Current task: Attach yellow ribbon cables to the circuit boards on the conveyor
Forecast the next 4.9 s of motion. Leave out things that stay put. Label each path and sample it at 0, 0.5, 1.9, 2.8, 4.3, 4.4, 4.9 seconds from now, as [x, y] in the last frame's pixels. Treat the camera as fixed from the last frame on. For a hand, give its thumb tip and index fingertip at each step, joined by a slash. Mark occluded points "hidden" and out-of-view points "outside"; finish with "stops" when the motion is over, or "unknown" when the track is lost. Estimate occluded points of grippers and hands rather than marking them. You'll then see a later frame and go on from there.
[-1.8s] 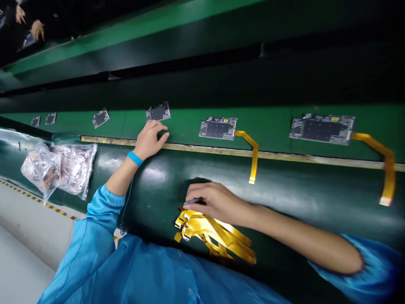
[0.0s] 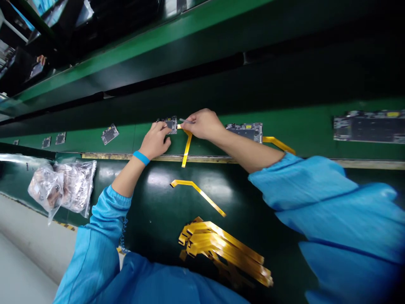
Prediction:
yellow ribbon cable: [189, 140] [192, 139] [206, 137] [219, 137] [229, 141] stops
yellow ribbon cable: [198, 189] [198, 189] [198, 189] [198, 189] [191, 200] [189, 200] [181, 177]
dark circuit board: [166, 126] [170, 125] [179, 124] [187, 124] [198, 128] stops
dark circuit board: [109, 134] [109, 134] [109, 134] [109, 134] [133, 134] [134, 133] [141, 134]
left hand: [165, 138]/[171, 133] [169, 139]/[175, 133] [181, 141]/[187, 132] [211, 142]/[203, 126] [150, 146]/[153, 143] [147, 143]/[150, 140] [142, 142]/[148, 128]
right hand: [181, 126]/[183, 127] [186, 126]/[189, 127] [195, 124]/[199, 126] [205, 120]/[208, 123] [175, 177]/[174, 180] [175, 177]/[176, 180] [174, 162]/[175, 165]

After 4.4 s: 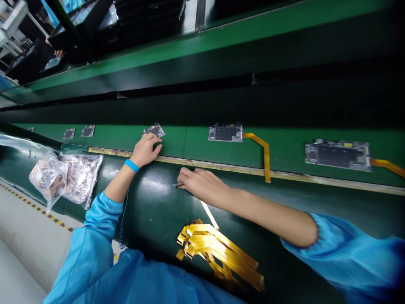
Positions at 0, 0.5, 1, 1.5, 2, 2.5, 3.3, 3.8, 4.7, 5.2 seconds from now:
yellow ribbon cable: [204, 204] [200, 180] [190, 153] [187, 149] [192, 149] [199, 149] [210, 148] [217, 151] [233, 153] [232, 161]
dark circuit board: [153, 132] [156, 134] [160, 132] [166, 132] [171, 133] [177, 133] [186, 133] [191, 135] [202, 137] [192, 150]
left hand: [158, 145]/[161, 142] [152, 143]/[159, 130] [168, 139]/[167, 139] [166, 138]/[167, 141] [169, 142]/[172, 143] [171, 143]/[175, 144] [191, 154]/[193, 143] [207, 156]/[202, 141] [219, 158]/[213, 142] [177, 155]/[177, 158]
right hand: [184, 182]/[184, 185] [185, 166]/[186, 170] [182, 139]/[183, 143] [180, 135]/[179, 138] [184, 136]/[184, 138] [189, 137]/[189, 139] [196, 137]/[196, 138] [203, 137]/[202, 138] [214, 136]/[215, 137] [204, 192]/[204, 193]

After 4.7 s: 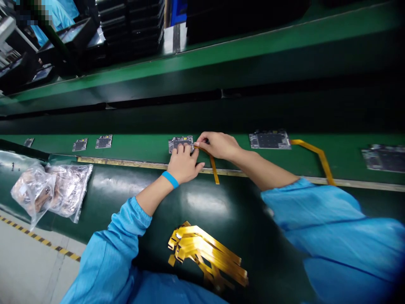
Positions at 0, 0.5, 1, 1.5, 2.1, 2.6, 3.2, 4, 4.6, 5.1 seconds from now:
yellow ribbon cable: [211, 158] [245, 173] stops
yellow ribbon cable: hidden hidden hidden [188, 219] [167, 188] [149, 159] [146, 153] [155, 153] [162, 156] [167, 154]
dark circuit board: [181, 145] [172, 157] stops
dark circuit board: [104, 141] [104, 141] [104, 141] [104, 141] [115, 144] [118, 145] [120, 146] [125, 147] [132, 148] [137, 149]
left hand: [202, 163]/[196, 149] [165, 162]/[165, 164] [165, 161]/[165, 165] [157, 157]/[159, 160] [127, 146]/[128, 145] [126, 148]/[129, 149] [132, 158]/[135, 151] [146, 159]/[144, 148] [157, 158]/[150, 148] [161, 159]/[155, 147]
right hand: [196, 143]/[197, 144] [190, 196]/[191, 197] [185, 232]/[188, 233] [170, 211]/[180, 217] [152, 182]/[160, 185] [140, 149]/[141, 150] [141, 143]/[141, 145] [147, 145]/[149, 147] [149, 143]/[150, 145] [155, 144]/[157, 146]

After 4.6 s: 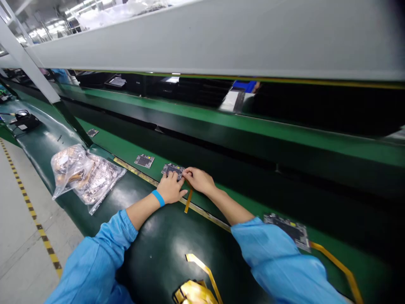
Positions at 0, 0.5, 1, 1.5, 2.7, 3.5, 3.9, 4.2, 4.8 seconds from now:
yellow ribbon cable: [190, 192] [195, 193] [255, 217] stops
yellow ribbon cable: [209, 272] [209, 272] [209, 272] [214, 290] [199, 253] [192, 194] [191, 193] [191, 194] [198, 198]
dark circuit board: [173, 171] [177, 175] [228, 196] stops
dark circuit board: [144, 160] [144, 160] [144, 160] [144, 160] [144, 160] [173, 171] [176, 176] [177, 177] [182, 180]
left hand: [187, 191]/[183, 178] [190, 194]/[187, 180] [182, 206]/[184, 199] [183, 230]/[185, 226] [186, 238]/[185, 242] [177, 177]/[177, 177] [173, 177]/[176, 179] [172, 184]/[178, 184] [177, 189]/[182, 187]
right hand: [185, 173]/[182, 175] [189, 177]/[189, 179] [192, 243]/[189, 240] [195, 261]/[193, 260] [189, 236]/[192, 241] [186, 180]/[188, 183] [185, 178]/[186, 179] [188, 180]/[187, 182] [192, 183]/[193, 186]

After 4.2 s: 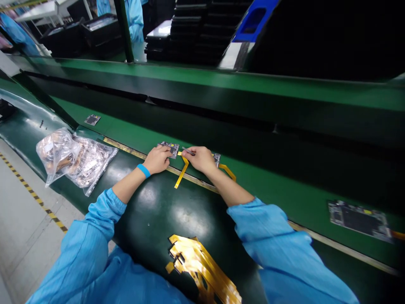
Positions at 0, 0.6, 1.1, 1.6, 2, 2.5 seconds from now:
yellow ribbon cable: [185, 165] [192, 169] [197, 169] [201, 171] [208, 175] [214, 179]
dark circuit board: [168, 149] [174, 152] [178, 154] [181, 156] [186, 157] [189, 160]
left hand: [166, 159]/[172, 157] [171, 163]/[177, 160] [181, 167]/[183, 160] [191, 171]/[192, 160] [197, 175]/[197, 163] [204, 178]/[203, 164]
right hand: [182, 153]/[182, 154] [187, 155]/[187, 158] [190, 157]/[190, 160] [194, 159]/[194, 161] [203, 156]/[201, 159] [203, 162]/[205, 165]

